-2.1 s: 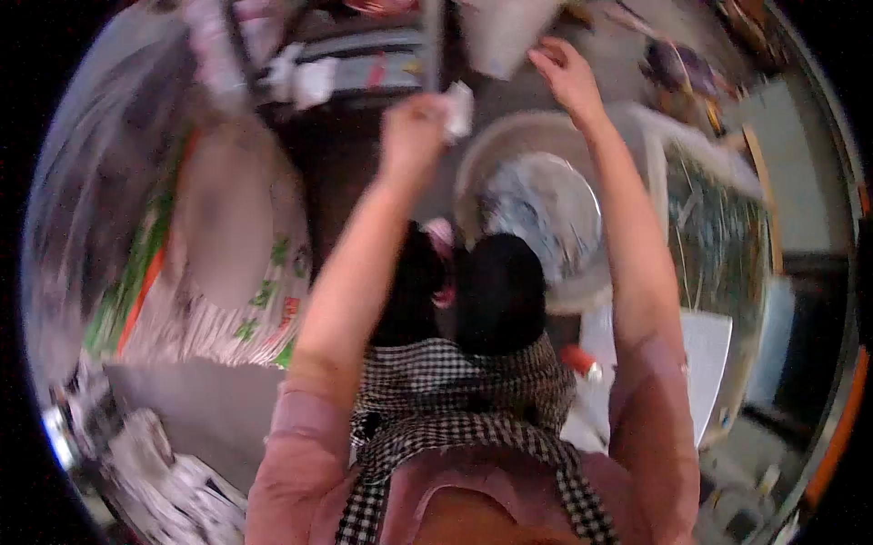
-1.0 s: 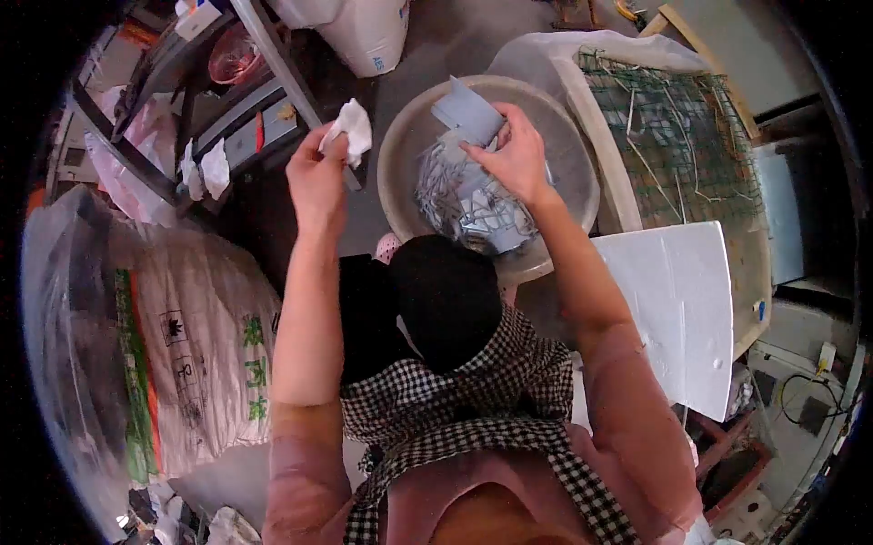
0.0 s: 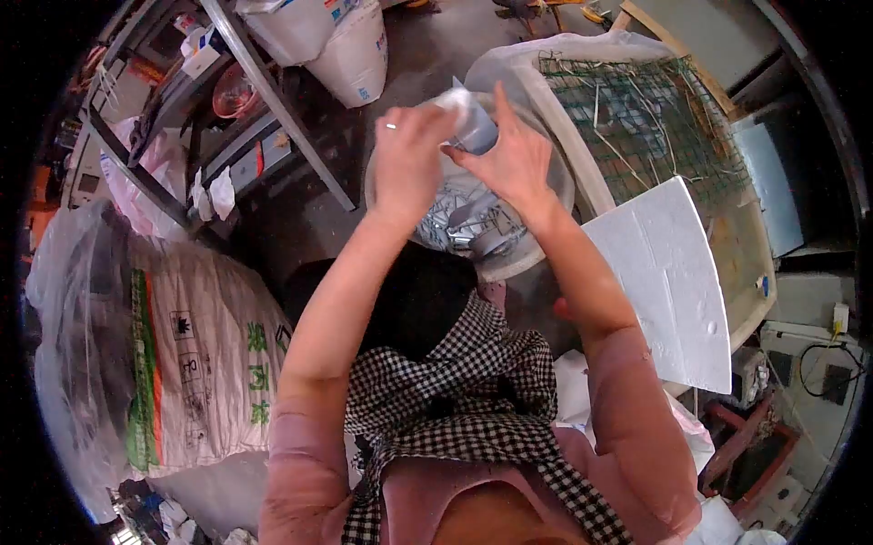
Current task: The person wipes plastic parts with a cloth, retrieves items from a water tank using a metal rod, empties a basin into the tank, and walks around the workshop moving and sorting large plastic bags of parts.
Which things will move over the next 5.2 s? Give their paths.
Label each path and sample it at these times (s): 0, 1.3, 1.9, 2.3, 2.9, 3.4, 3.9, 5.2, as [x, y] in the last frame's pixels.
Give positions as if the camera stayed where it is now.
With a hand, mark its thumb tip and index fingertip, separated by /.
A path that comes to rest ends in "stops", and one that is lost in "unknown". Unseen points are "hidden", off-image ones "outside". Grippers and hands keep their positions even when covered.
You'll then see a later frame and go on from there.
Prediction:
small white cloth: [457, 106] [380, 126] [473, 129] [414, 90] [465, 100] [475, 127] [381, 144] [455, 120]
grey plastic jug top with handle: [473, 125] [514, 126] [510, 143] [497, 145] [493, 152] [498, 156] [519, 153] [504, 199]
left hand: [435, 143]/[453, 118] [372, 146]/[377, 130] [431, 160]/[472, 138] [392, 126]/[421, 94] [441, 147]/[467, 112] [450, 165]/[478, 136] [365, 175]/[382, 150] [413, 170]/[449, 133]
right hand: [453, 150]/[503, 85] [535, 142]/[552, 103] [533, 160]/[530, 111] [527, 163]/[522, 108] [511, 166]/[506, 110] [514, 163]/[508, 108] [535, 163]/[534, 158] [540, 180]/[541, 172]

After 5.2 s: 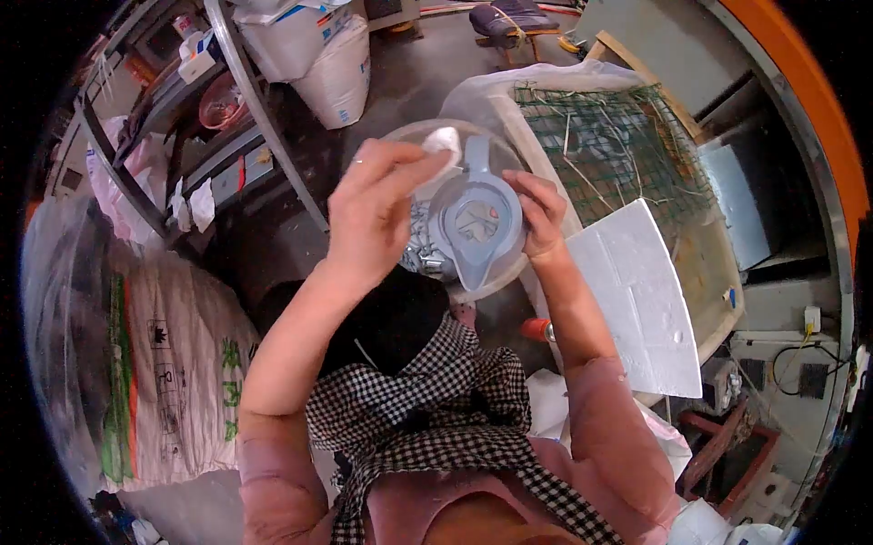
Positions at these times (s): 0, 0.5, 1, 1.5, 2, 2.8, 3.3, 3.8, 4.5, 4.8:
small white cloth: [442, 143] [511, 216] [342, 155] [455, 154] [519, 250] [163, 362] [292, 156] [320, 160] [437, 138] [466, 125]
grey plastic jug top with handle: [477, 218] [483, 173] [543, 143] [513, 148] [488, 153] hidden hidden hidden hidden hidden
grey plastic jug top with handle: [461, 264] [461, 264] [461, 264] hidden hidden hidden [444, 265] [450, 200] [474, 196] [478, 218]
left hand: [402, 186]/[437, 155] [469, 234]/[512, 220] [338, 172]/[341, 155] [426, 191]/[450, 163] [485, 285]/[518, 264] [174, 386]/[168, 377] [286, 169]/[287, 154] [315, 164]/[313, 156] [416, 182]/[441, 149] [445, 171]/[474, 133]
right hand: [512, 200]/[513, 192] [510, 187]/[515, 169] [534, 155]/[531, 143] [500, 157]/[485, 136] [525, 172]/[511, 159] unknown

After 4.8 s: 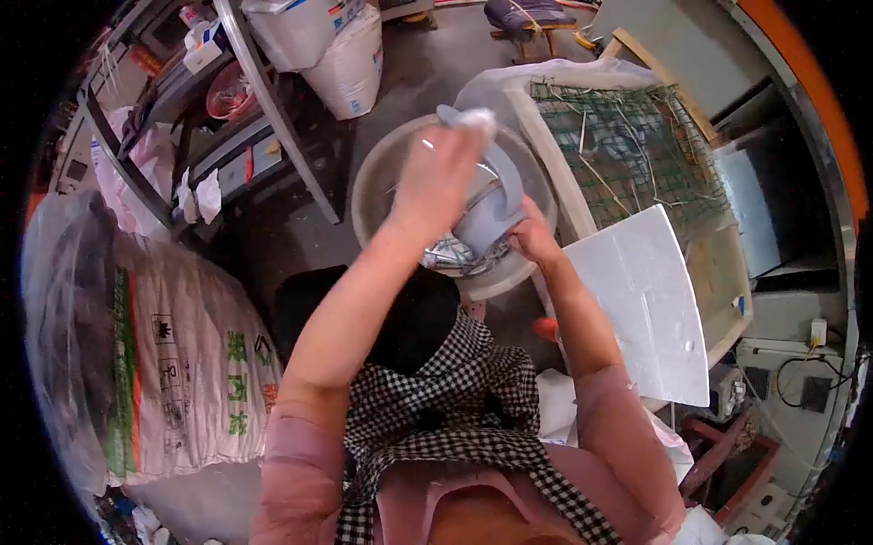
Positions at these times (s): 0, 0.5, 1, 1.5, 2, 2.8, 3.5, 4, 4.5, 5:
small white cloth: [477, 123] [489, 137] [463, 166] [383, 125] [338, 146] [387, 145] [243, 236] [258, 227] [403, 189] [682, 317]
grey plastic jug top with handle: [491, 215] [490, 222] [490, 214] [474, 216] [465, 139] [438, 143] [116, 192] hidden hidden hidden
white foam board: [644, 302] [644, 302] [644, 302] [644, 302] [644, 302] [644, 302] [644, 302] [644, 302] [629, 313] [603, 323]
left hand: [455, 168]/[485, 132] [450, 183]/[491, 157] [440, 213]/[462, 188] [365, 152]/[375, 130] [334, 161]/[335, 141] [364, 190]/[384, 152] [239, 240]/[239, 232] [258, 235]/[264, 231] [393, 199]/[402, 176] [664, 312]/[681, 317]
right hand: [508, 229]/[500, 185] [503, 232]/[493, 199] [514, 216]/[502, 187] [503, 229]/[485, 194] [478, 167]/[435, 151] [470, 162]/[418, 154] [165, 169]/[162, 128] unknown

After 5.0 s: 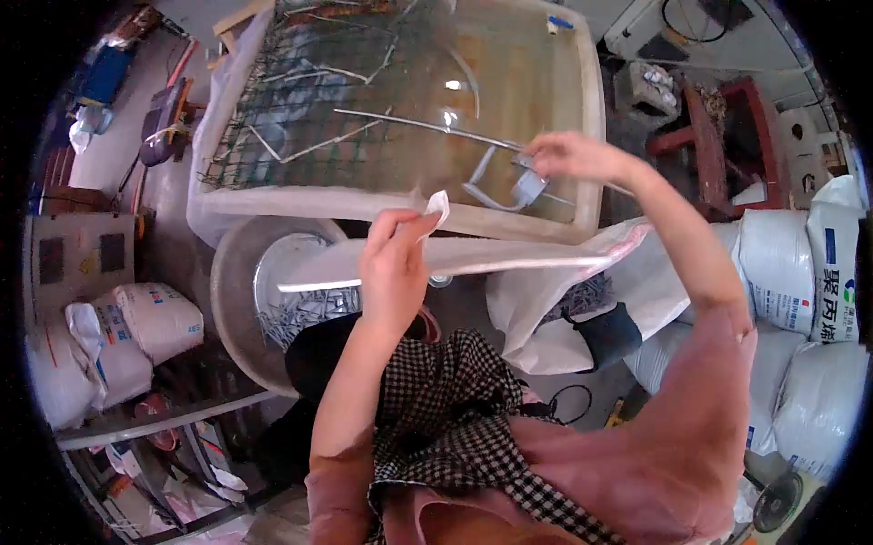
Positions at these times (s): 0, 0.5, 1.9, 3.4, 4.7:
small white cloth: [436, 210] [420, 207] [394, 216] [395, 213] [378, 230]
grey plastic jug top with handle: [522, 187] [522, 187] [483, 179] [355, 140] [355, 140]
long metal rod: [484, 139] [484, 139] [484, 139] [523, 116] [577, 122]
left hand: [414, 237]/[431, 217] [394, 246]/[412, 210] [381, 252]/[387, 219] [377, 244]/[389, 218] [365, 257]/[377, 236]
right hand: [540, 172]/[529, 158] [484, 168]/[475, 160] [495, 186]/[476, 177] [567, 130]/[563, 120] [587, 127]/[581, 117]

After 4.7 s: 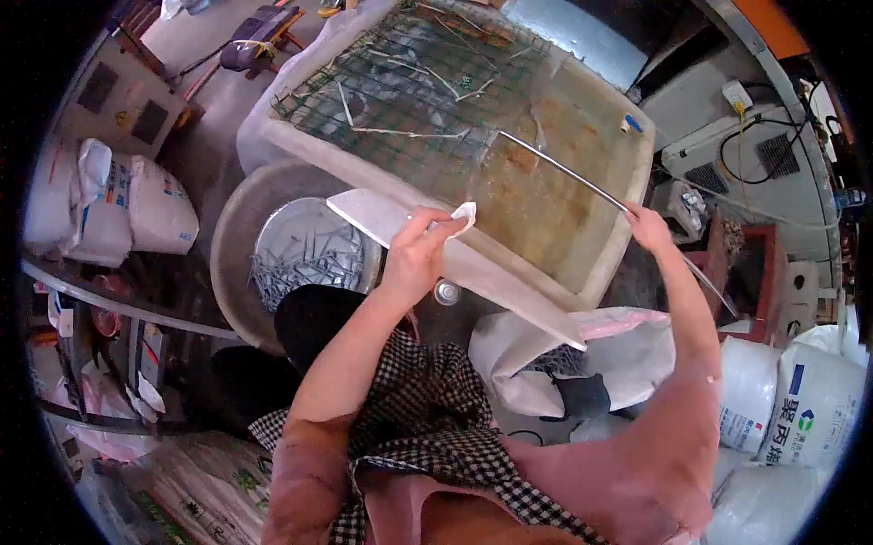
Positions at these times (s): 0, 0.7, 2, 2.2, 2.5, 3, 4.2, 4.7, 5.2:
small white cloth: [464, 217] [458, 220] [461, 219] [462, 221] [458, 221] [453, 218] [452, 215] [445, 219] [436, 214]
grey plastic jug top with handle: hidden [552, 121] [557, 158] [546, 150] [516, 129] hidden hidden hidden hidden
long metal rod: [621, 207] [568, 198] [689, 271] [668, 263] [630, 235] [619, 232] [566, 198] [551, 204] [515, 198]
left hand: [438, 234]/[462, 220] [433, 239]/[455, 225] [436, 235]/[459, 222] [434, 239]/[457, 226] [433, 241]/[457, 227] [430, 238]/[450, 222] [429, 242]/[448, 223] [422, 243]/[440, 226] [416, 239]/[433, 219]
right hand: [628, 214]/[626, 205] [559, 189]/[557, 183] [700, 278]/[698, 274] [667, 261]/[667, 257] [632, 232]/[632, 228] [631, 235]/[630, 228] [588, 204]/[587, 199] [546, 200]/[547, 197] [533, 200]/[534, 198]

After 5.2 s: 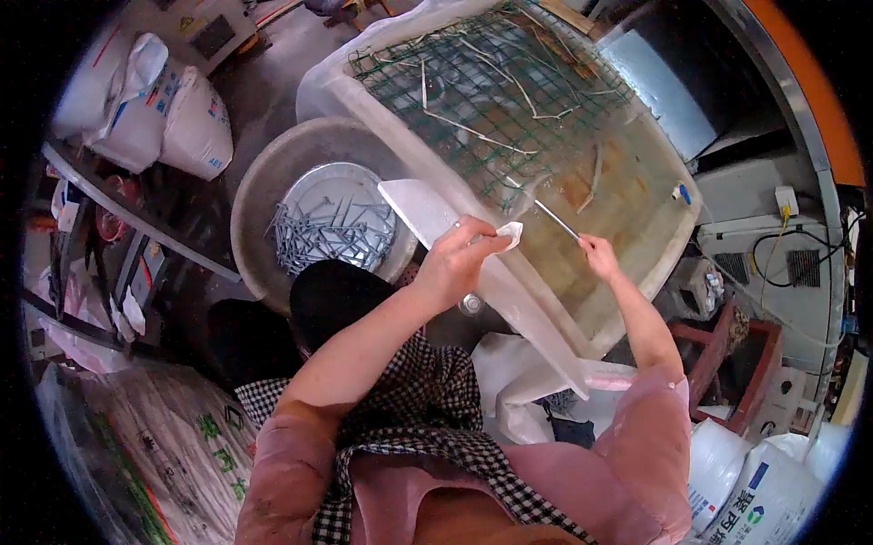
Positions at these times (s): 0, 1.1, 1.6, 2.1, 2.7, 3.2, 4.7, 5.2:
small white cloth: [510, 234] [508, 229] [513, 227] [524, 222] [523, 219] [525, 217] [518, 226] [527, 220]
long metal rod: [587, 244] [630, 277] [625, 229] [625, 229] [616, 213] [580, 171] [573, 224] [677, 288]
left hand: [480, 252]/[507, 240] [476, 245]/[505, 233] [482, 245]/[510, 231] [493, 239]/[522, 228] [493, 237]/[521, 223] [495, 236]/[522, 222] [491, 246]/[514, 232] [498, 240]/[522, 227]
right hand: [580, 241]/[580, 239] [638, 289]/[639, 287] [625, 229]/[625, 228] [626, 226]/[624, 226] [616, 211]/[612, 215] [578, 166]/[578, 166] [573, 224]/[573, 217] [691, 303]/[693, 297]

